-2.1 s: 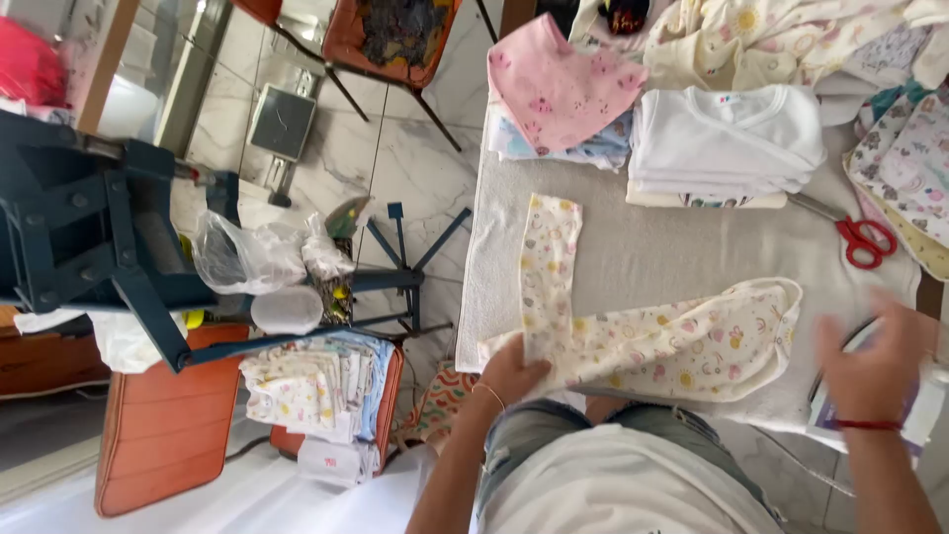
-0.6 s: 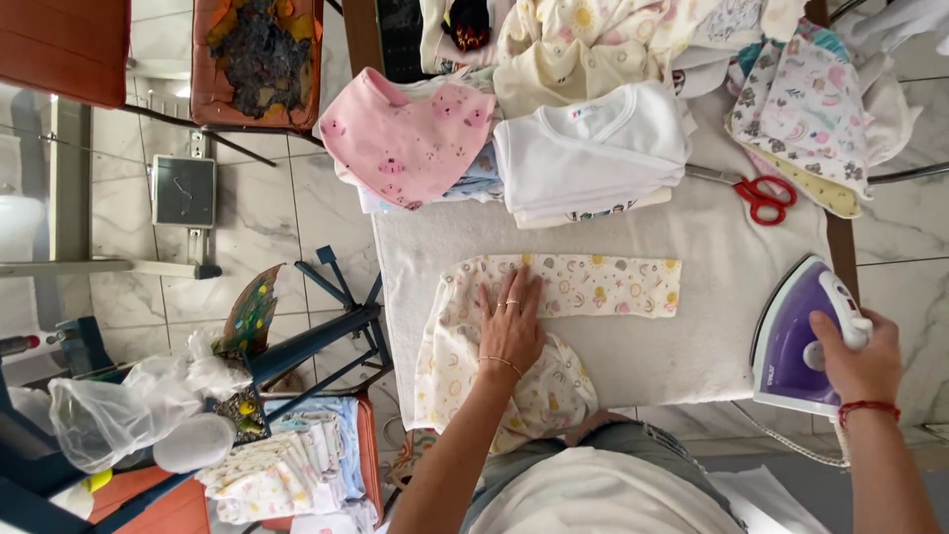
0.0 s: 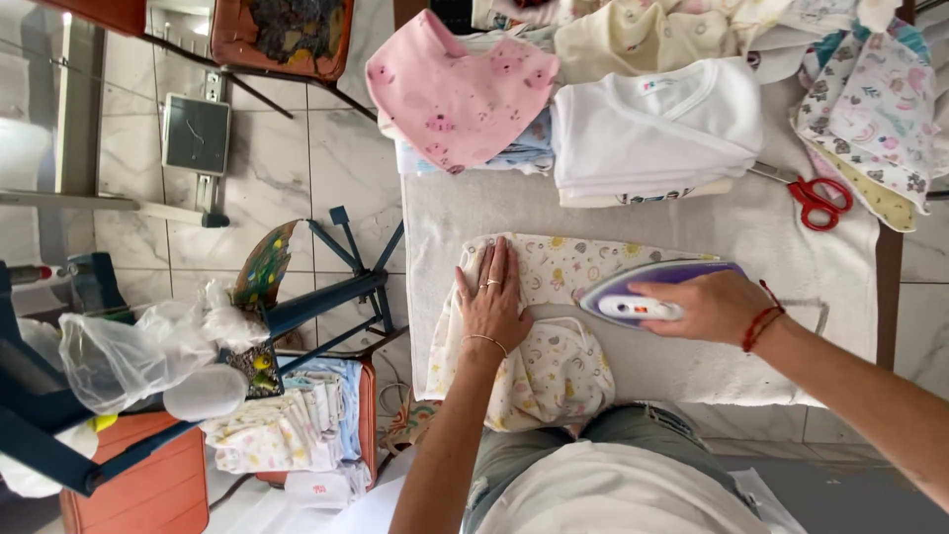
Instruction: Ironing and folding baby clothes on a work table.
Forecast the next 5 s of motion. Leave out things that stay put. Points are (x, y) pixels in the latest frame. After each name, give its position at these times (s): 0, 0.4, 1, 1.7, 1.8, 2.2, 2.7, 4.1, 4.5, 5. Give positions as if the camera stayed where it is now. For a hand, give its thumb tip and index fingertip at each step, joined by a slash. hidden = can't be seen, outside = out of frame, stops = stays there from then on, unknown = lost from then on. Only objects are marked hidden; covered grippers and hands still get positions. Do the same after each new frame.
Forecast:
cream patterned long-sleeve baby onesie: (519, 334) (519, 334) (523, 338) (523, 326) (522, 325) (525, 321) (536, 335) (770, 342) (674, 316) (663, 327)
purple and white steam iron: (652, 294) (616, 281) (532, 260) (615, 282) (687, 298) (724, 264) (862, 345) (837, 441) (837, 441) (828, 415)
left hand: (521, 317)/(512, 251) (519, 318)/(506, 254) (485, 253)/(477, 239) (488, 250)/(474, 238) (489, 252)/(473, 241) (488, 253)/(471, 242) (507, 301)/(499, 296) (501, 350)/(495, 350) (427, 331)/(420, 333) (439, 369)/(431, 375)
right hand: (650, 326)/(637, 290) (622, 303)/(613, 263) (513, 243)/(531, 214) (580, 256)/(602, 234) (666, 275)/(694, 261) (721, 237)/(751, 237) (848, 325)/(931, 294) (865, 248)/(867, 215) (813, 305)/(815, 281) (899, 351)/(892, 396)

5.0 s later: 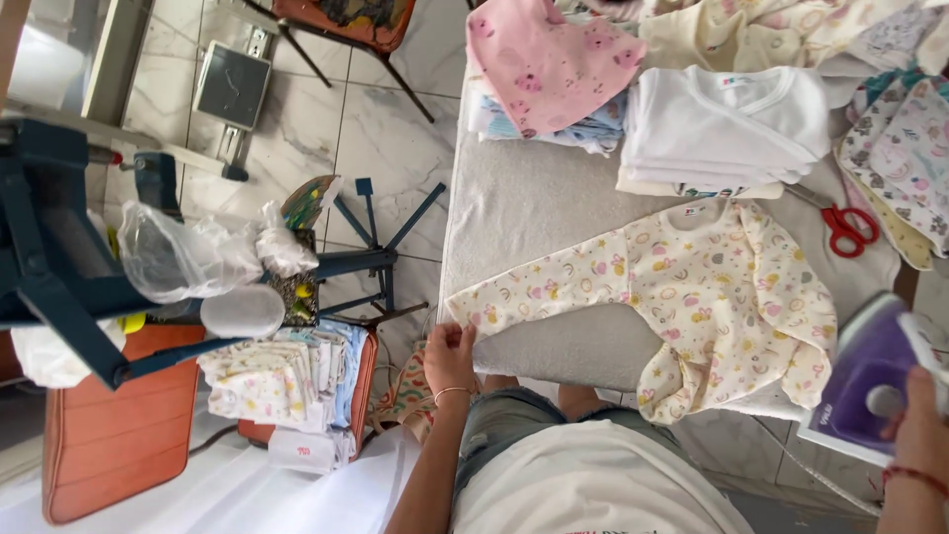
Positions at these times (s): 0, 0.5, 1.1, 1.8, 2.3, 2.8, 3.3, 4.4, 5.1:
purple and white steam iron: (878, 381) (501, 316) (476, 308) (394, 325) (403, 317) (477, 306) (501, 309) (595, 312) (589, 286)
left hand: (471, 327)/(460, 333) (470, 321)/(449, 303) (465, 323)/(446, 302) (409, 351)/(389, 333) (421, 353)/(408, 337) (437, 347)/(433, 331) (437, 346)/(432, 326) (475, 310)/(481, 280) (515, 295)/(498, 258)
right hand: (912, 367)/(900, 410) (588, 289)/(597, 247) (577, 273)/(603, 240) (454, 313)/(455, 268) (446, 312)/(443, 268) (518, 288)/(526, 249) (547, 283)/(573, 252) (601, 291)/(623, 255) (603, 265)/(633, 244)

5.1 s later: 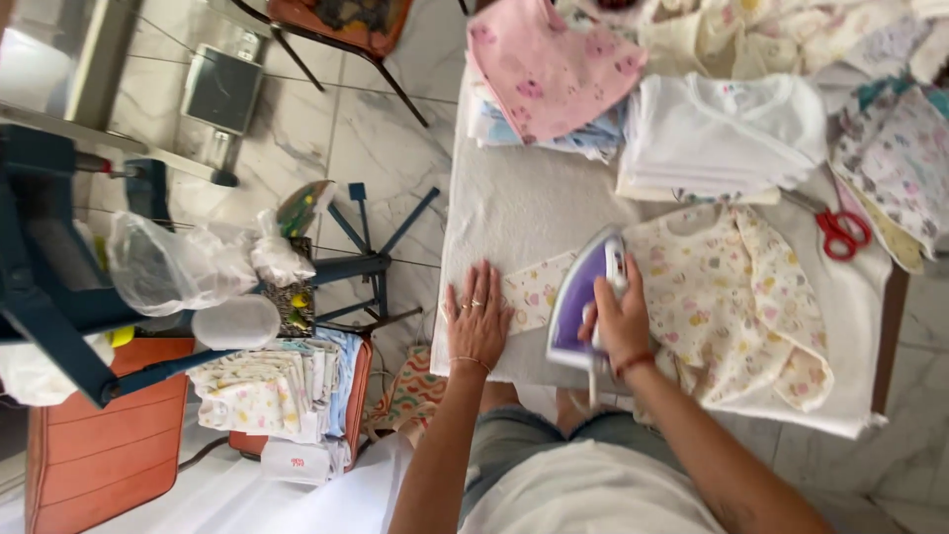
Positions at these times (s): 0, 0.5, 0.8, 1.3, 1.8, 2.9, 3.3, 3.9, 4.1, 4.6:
cream patterned long-sleeve baby onesie: (712, 301) (712, 301) (712, 301) (712, 301) (703, 309) (478, 404) (545, 323) (615, 309) (617, 312) (622, 320)
purple and white steam iron: (589, 300) (586, 280) (513, 332) (699, 377) (889, 417) (861, 345) stops
left hand: (513, 307)/(495, 270) (512, 310)/(493, 272) (420, 327)/(390, 301) (486, 313)/(460, 304) (607, 268)/(596, 246) outside outside (628, 419)/(637, 412) (535, 376)/(523, 370) (525, 352)/(503, 365)
right hand: (601, 277)/(629, 255) (597, 257)/(621, 234) (504, 327)/(507, 286) (700, 381)/(696, 325) (905, 401)/(927, 367) (657, 297)/(618, 283) (765, 249)/(745, 248) (785, 343)/(774, 338) (735, 420)/(738, 417) (720, 452)/(717, 442)

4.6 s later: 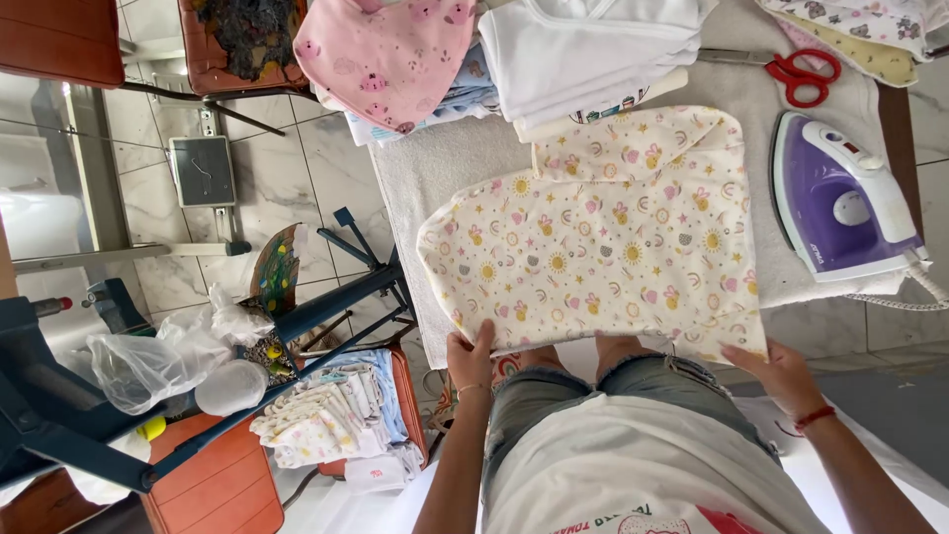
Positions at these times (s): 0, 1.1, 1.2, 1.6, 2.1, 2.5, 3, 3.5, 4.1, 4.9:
cream patterned long-sleeve baby onesie: (601, 252) (610, 225) (607, 226) (616, 217) (615, 227) (610, 215) (606, 230) (603, 241) (604, 242) (591, 253)
left hand: (488, 324)/(476, 341) (526, 293)/(490, 266) (567, 326)/(528, 289) (617, 266)/(595, 255) (555, 279)/(555, 257) (582, 268)/(552, 214) (507, 210)/(496, 198) (511, 246)/(527, 245) (631, 230)/(623, 216) (453, 248)/(420, 248)
right hand: (725, 357)/(726, 346) (698, 277)/(701, 276) (697, 258)/(689, 266) (675, 258)/(675, 278) (701, 296)/(718, 328) (656, 239)/(662, 226) (665, 154)/(672, 139) (733, 243)/(735, 235) (725, 264)/(706, 224) (596, 244)/(585, 231)

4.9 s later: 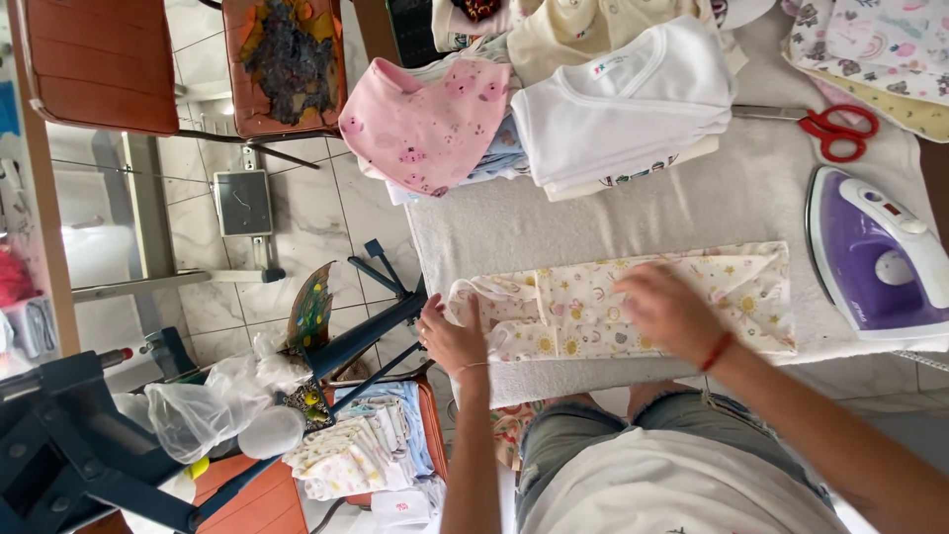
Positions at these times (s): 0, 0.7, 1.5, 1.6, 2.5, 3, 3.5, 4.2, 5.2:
cream patterned long-sleeve baby onesie: (615, 307) (672, 304) (674, 304) (674, 304) (556, 398) outside (294, 482) (311, 469) (311, 469)
left hand: (478, 300)/(446, 299) (683, 352)/(687, 322) (655, 296)/(632, 252) (634, 301)/(605, 263) (538, 424)/(539, 397) outside (325, 511)/(320, 488) (352, 498)/(330, 485) unknown
right hand: (620, 302)/(609, 289) (702, 290)/(661, 301) (678, 295)/(700, 250) (680, 297)/(701, 253) (581, 396)/(576, 354) (479, 487)/(485, 454) (527, 448)/(525, 420) (494, 469)/(493, 442) outside

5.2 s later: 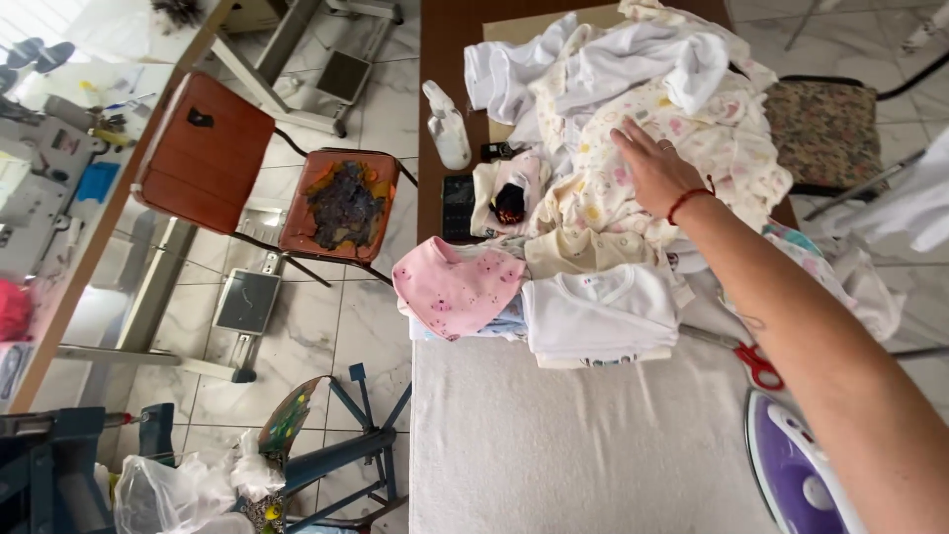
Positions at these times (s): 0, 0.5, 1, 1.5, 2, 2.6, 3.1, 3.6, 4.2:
cream patterned long-sleeve baby onesie: (675, 145) (672, 139) (733, 512) (549, 522) outside (589, 443) (577, 484) (562, 510) (563, 502)
right hand: (637, 175)/(612, 135) (736, 44)/(738, 50) outside/(803, 509) outside/(656, 501) outside (747, 528)/(722, 523) outside (656, 452)/(641, 435) (639, 463)/(628, 454)

